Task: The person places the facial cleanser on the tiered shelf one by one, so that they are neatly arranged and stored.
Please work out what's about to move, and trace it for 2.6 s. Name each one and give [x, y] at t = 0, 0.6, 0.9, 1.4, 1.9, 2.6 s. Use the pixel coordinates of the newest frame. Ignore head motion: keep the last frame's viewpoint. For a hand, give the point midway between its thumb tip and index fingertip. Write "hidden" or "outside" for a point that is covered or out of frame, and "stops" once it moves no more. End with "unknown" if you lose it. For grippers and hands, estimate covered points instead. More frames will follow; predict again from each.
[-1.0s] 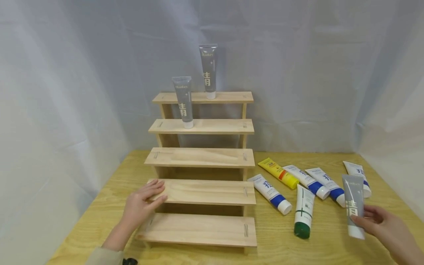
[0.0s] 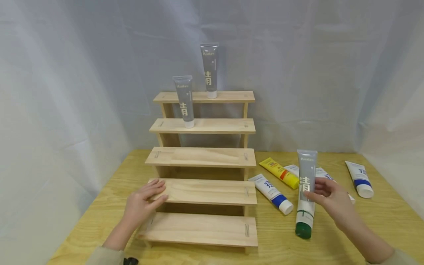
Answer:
gray cleanser tube: [307, 178] [288, 164] [278, 156] [267, 141] [256, 126] [241, 102]
right hand: [297, 182] [278, 169] [270, 163] [257, 150] [247, 135] [231, 113]

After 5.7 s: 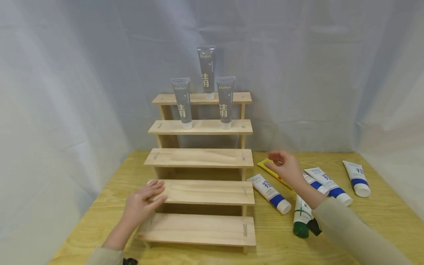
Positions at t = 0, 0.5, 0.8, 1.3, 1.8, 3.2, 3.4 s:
white and blue cleanser tube: [269, 194] [269, 194] [269, 194] [269, 194] [268, 193] [281, 166] [280, 163]
right hand: [260, 158] [262, 174] [264, 181] [264, 186] [263, 190] [276, 166] [274, 163]

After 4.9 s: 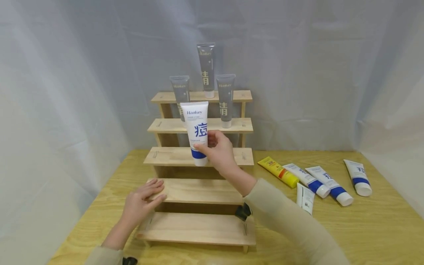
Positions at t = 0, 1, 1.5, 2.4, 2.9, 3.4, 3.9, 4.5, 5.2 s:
white and blue cleanser tube: [197, 132] [181, 132] stops
white tube with green cap: [305, 202] [305, 202] [305, 202] [305, 202] [305, 202] [305, 202] [305, 202] [303, 212] [300, 213]
right hand: [195, 139] [179, 138] [179, 138] [220, 154] [255, 166] [281, 186] [294, 203] [299, 205] [292, 208]

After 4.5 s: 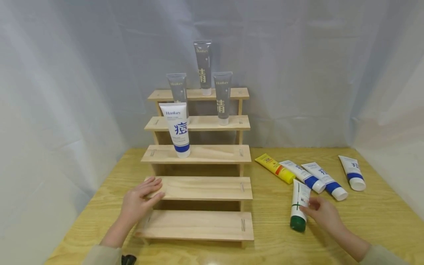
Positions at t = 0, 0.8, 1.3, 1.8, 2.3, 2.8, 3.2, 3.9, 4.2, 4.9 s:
white tube with green cap: [300, 205] [297, 206] [294, 205] [297, 206] [293, 192] [284, 167] [270, 147] [233, 128] [227, 128] [224, 128]
right hand: [296, 201] [288, 204] [286, 199] [287, 203] [287, 192] [277, 168] [262, 151] [230, 135] [224, 133] [220, 133]

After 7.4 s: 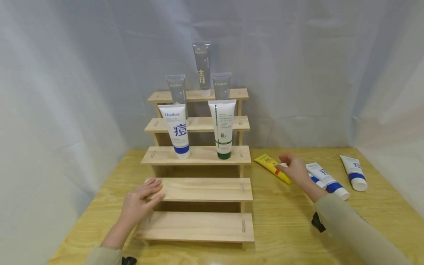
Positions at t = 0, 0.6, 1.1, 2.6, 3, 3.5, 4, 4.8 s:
yellow cleanser tube: [274, 168] [274, 168] [273, 167] [279, 158] [277, 160] [262, 167] [231, 170] [196, 170]
right hand: [270, 161] [273, 165] [272, 168] [279, 167] [273, 169] [256, 177] [228, 180] [193, 178]

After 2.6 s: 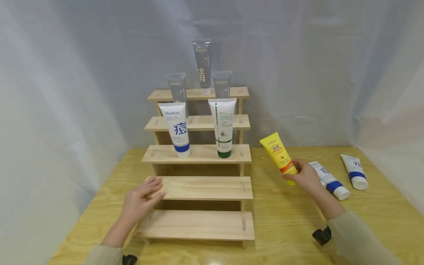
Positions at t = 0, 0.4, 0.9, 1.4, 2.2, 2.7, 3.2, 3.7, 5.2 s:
yellow cleanser tube: [280, 157] [277, 159] [262, 166] [232, 168] [196, 168] [181, 170] [173, 168] stops
right hand: [279, 166] [273, 168] [257, 176] [229, 179] [193, 177] [176, 177] [171, 175] [172, 176] [275, 168]

